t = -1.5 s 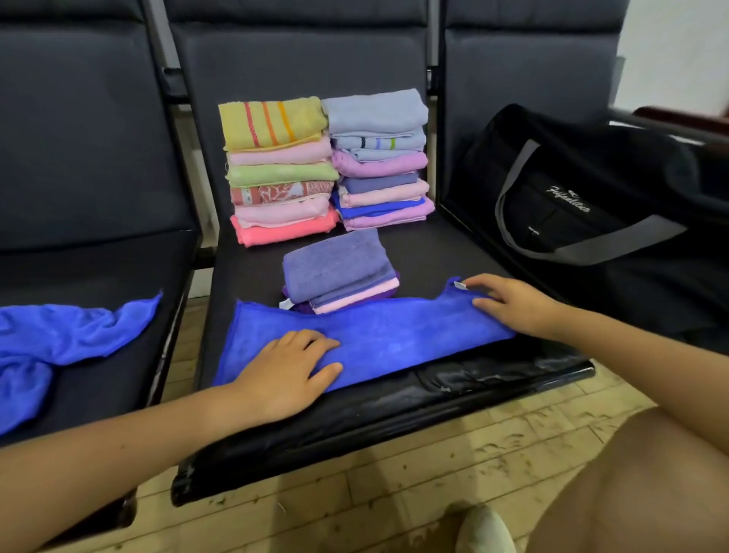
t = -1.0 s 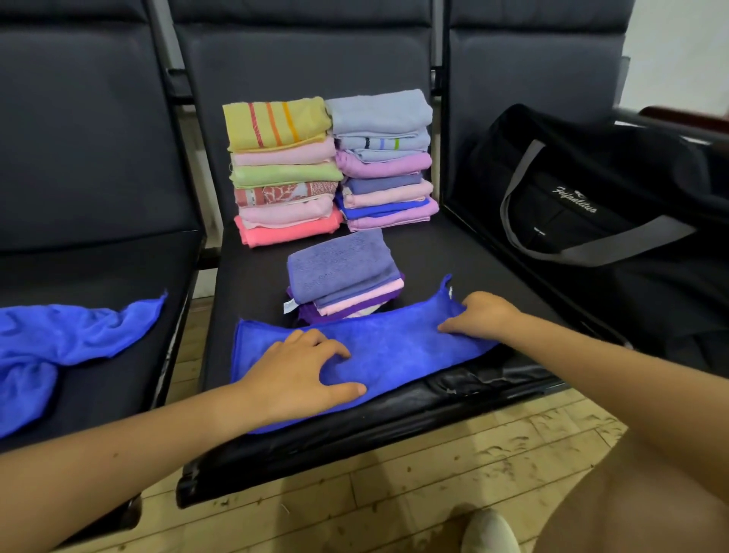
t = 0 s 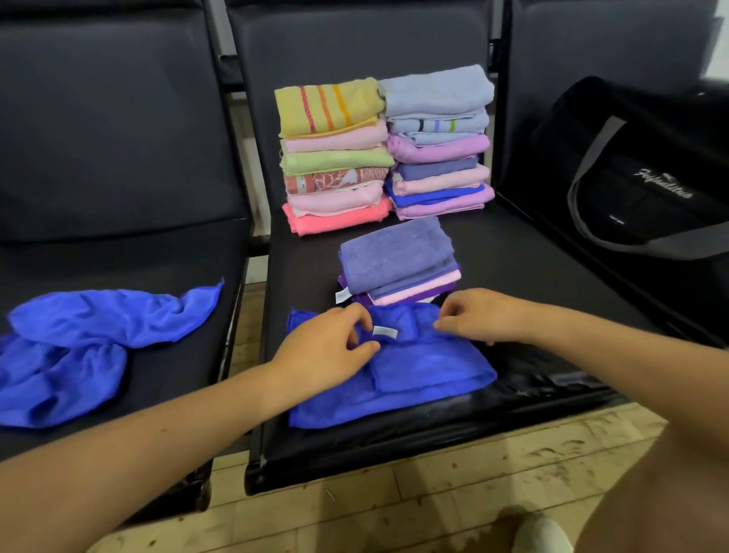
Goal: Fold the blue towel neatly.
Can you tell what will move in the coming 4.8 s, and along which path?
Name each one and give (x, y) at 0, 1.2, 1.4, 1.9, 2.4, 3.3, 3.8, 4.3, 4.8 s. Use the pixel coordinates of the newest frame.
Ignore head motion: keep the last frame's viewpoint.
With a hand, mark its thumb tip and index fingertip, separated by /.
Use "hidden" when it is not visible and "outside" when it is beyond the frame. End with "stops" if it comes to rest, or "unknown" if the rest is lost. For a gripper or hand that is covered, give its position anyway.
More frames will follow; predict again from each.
blue microfiber towel: (396, 365) (361, 393) (363, 378) (357, 364) (358, 260) (409, 202) (413, 248) (417, 231) (417, 231)
blue microfiber towel: (112, 316) (112, 316) (112, 316) (112, 316) (112, 316) (112, 316) (112, 316) (112, 316) outside
left hand: (378, 340)/(373, 328) (314, 313)/(322, 325) (336, 333)/(328, 325) (326, 309)/(313, 283) (308, 230)/(321, 226) (363, 214)/(367, 207) (349, 238)/(338, 252) (71, 305)/(71, 297) (38, 355)/(32, 371)
right hand: (434, 323)/(444, 329) (350, 335)/(334, 347) (381, 323)/(381, 326) (349, 340)/(343, 335) (391, 276)/(383, 284) (427, 192)/(423, 192) (430, 207)/(450, 187) (208, 292)/(209, 298) (121, 282)/(131, 297)

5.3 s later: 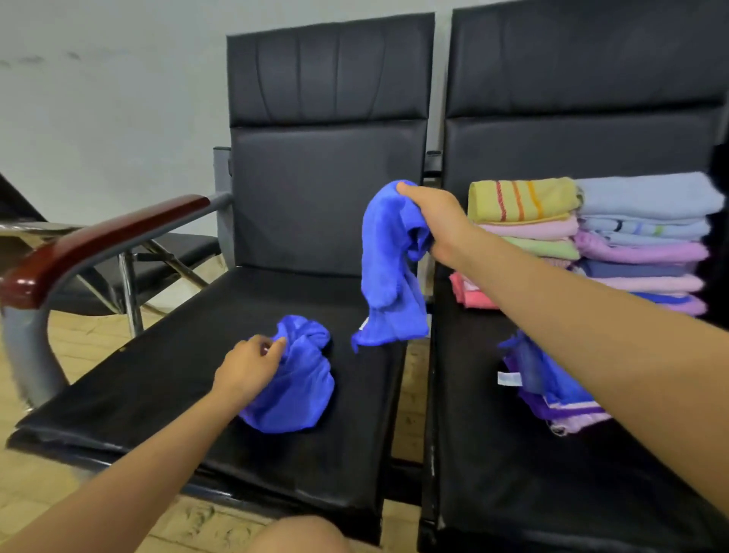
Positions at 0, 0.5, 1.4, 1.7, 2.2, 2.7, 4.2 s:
blue microfiber towel: (393, 262) (552, 273) (640, 435) (606, 418) (596, 418) (599, 406) outside
left hand: (282, 336)/(277, 352) (518, 212)/(524, 248) (573, 402)/(553, 390) (561, 376)/(539, 352) (562, 342)/(534, 358) (507, 319)/(503, 327) (668, 354)/(612, 350)
right hand: (400, 186)/(400, 205) (547, 162)/(542, 185) (644, 401)/(647, 411) (614, 387)/(606, 361) (605, 395)/(612, 385) (623, 356)/(632, 361) outside

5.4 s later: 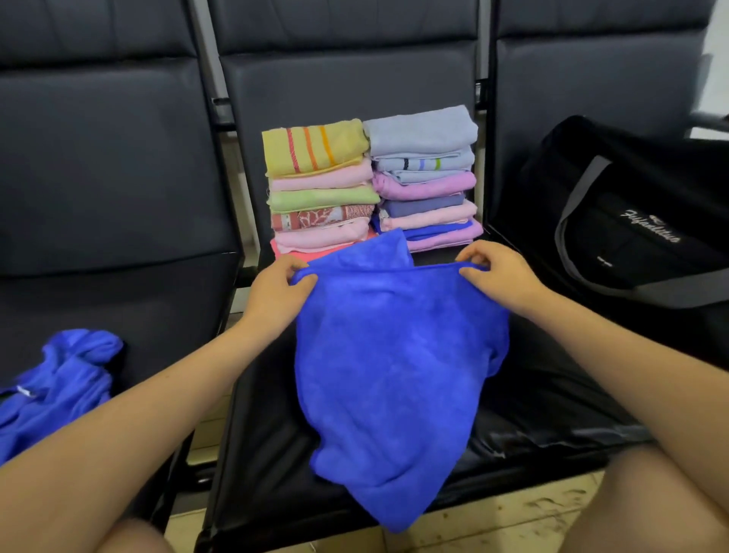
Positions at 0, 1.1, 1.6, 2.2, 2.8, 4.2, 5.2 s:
blue microfiber towel: (393, 376) (379, 354) (368, 352) (374, 361) (400, 365) (402, 378) (412, 370)
left hand: (312, 275)/(308, 274) (362, 405)/(347, 414) (357, 391)/(338, 404) (362, 397)/(346, 408) (366, 400)/(349, 408) (382, 406)/(337, 415) (354, 341)/(343, 355)
right hand: (463, 272)/(458, 266) (441, 336)/(423, 323) (424, 366)/(396, 358) (422, 325)/(460, 337) (519, 307)/(504, 296) (434, 402)/(442, 406) (478, 334)/(457, 340)

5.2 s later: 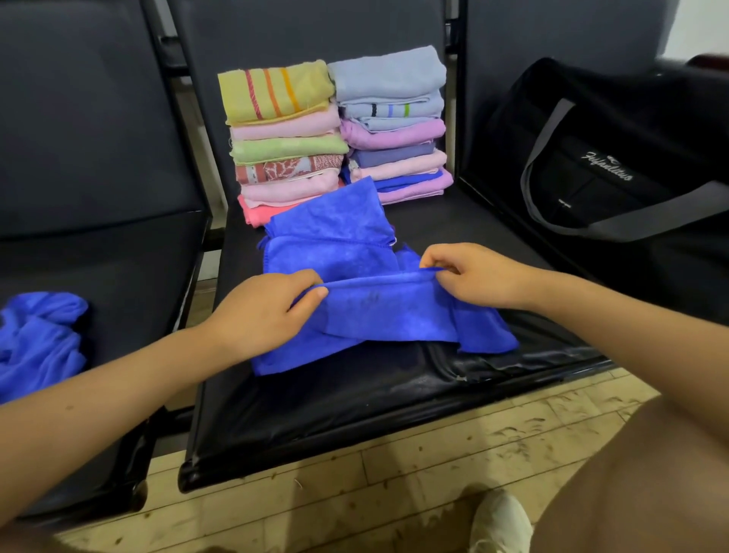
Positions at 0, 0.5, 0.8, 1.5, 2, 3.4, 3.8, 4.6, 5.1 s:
blue microfiber towel: (382, 310) (371, 304) (370, 298) (354, 299) (369, 285) (391, 344) (387, 339) (350, 352) (392, 320)
left hand: (324, 284)/(313, 299) (304, 277)/(284, 299) (293, 285)/(310, 267) (303, 240)/(299, 246) (276, 252)/(287, 257) (336, 312)/(339, 300) (339, 340)/(344, 324) (333, 333)/(319, 331) (315, 319)/(326, 327)
right hand: (444, 275)/(424, 281) (468, 268)/(459, 277) (441, 246)/(443, 249) (413, 262)/(405, 261) (448, 234)/(438, 228) (459, 307)/(479, 303) (436, 260)/(429, 266) (375, 337)/(417, 329) (397, 268)/(391, 275)

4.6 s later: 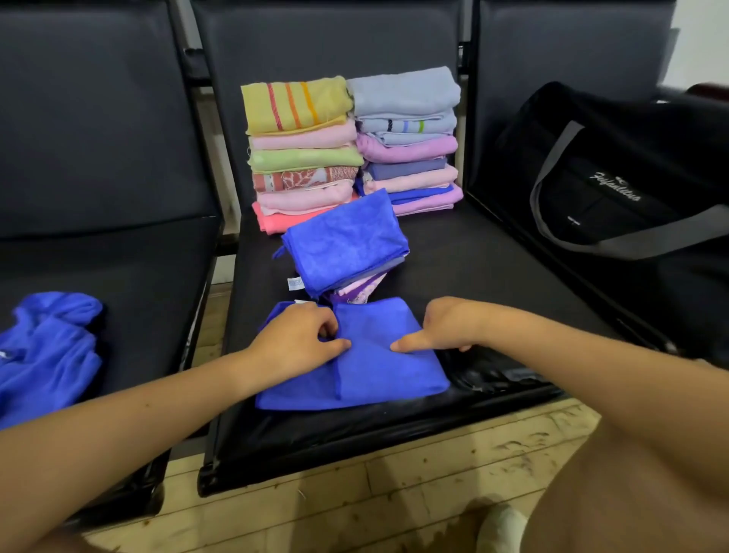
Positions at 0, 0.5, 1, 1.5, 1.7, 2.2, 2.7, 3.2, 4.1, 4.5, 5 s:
blue microfiber towel: (367, 359) (411, 328) (365, 340) (372, 323) (377, 320) (401, 276) (353, 200) (348, 233) (364, 224) stops
blue microfiber towel: (46, 353) (46, 353) (46, 353) (46, 353) (46, 353) (46, 353) (46, 353) (46, 353) (46, 353) (17, 379) (70, 351)
left hand: (348, 341)/(334, 338) (331, 326)/(342, 335) (345, 314)/(336, 329) (362, 269)/(373, 278) (363, 264)/(377, 269) (360, 241)/(369, 242) (297, 209)/(276, 172) (305, 241)/(280, 227) (62, 293)/(73, 280) outside (21, 332)/(42, 346)
right hand: (391, 345)/(433, 338) (415, 278)/(409, 284) (381, 312)/(411, 334) (378, 297)/(375, 308) (378, 297)/(364, 295) (390, 237)/(385, 259) (400, 178)/(401, 173) (379, 193)/(395, 183) (193, 279)/(187, 286) (34, 366)/(75, 361) (74, 311)/(61, 304)

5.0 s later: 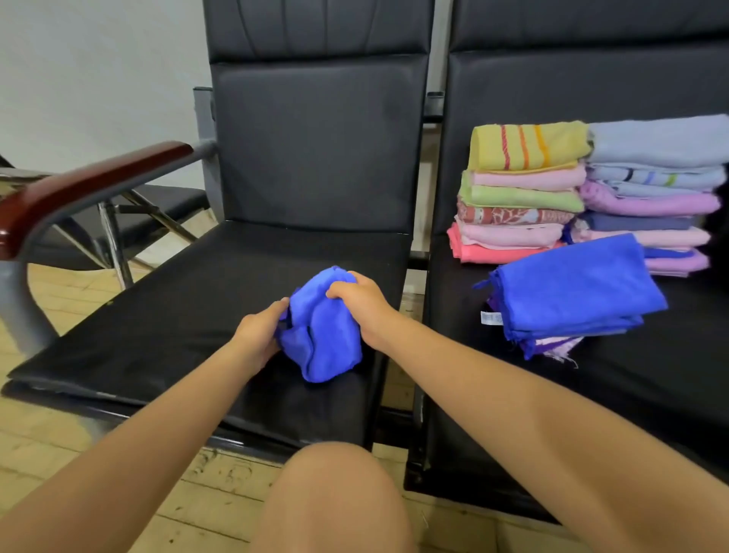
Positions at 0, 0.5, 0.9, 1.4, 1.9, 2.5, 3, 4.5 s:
blue microfiber towel: (322, 325) (312, 285) (379, 269) outside outside (665, 394) (600, 351) (666, 325)
left hand: (289, 300)/(296, 314) (304, 217)/(310, 233) (367, 143)/(370, 167) (568, 178)/(525, 197) outside (524, 239)/(505, 260) (486, 252)/(477, 249) (517, 267)/(511, 281)
right hand: (330, 296)/(326, 288) (343, 227)/(341, 221) (380, 181)/(369, 161) (715, 93)/(699, 100) outside (660, 325)/(689, 324) (656, 279)/(662, 269) (692, 288)/(687, 306)

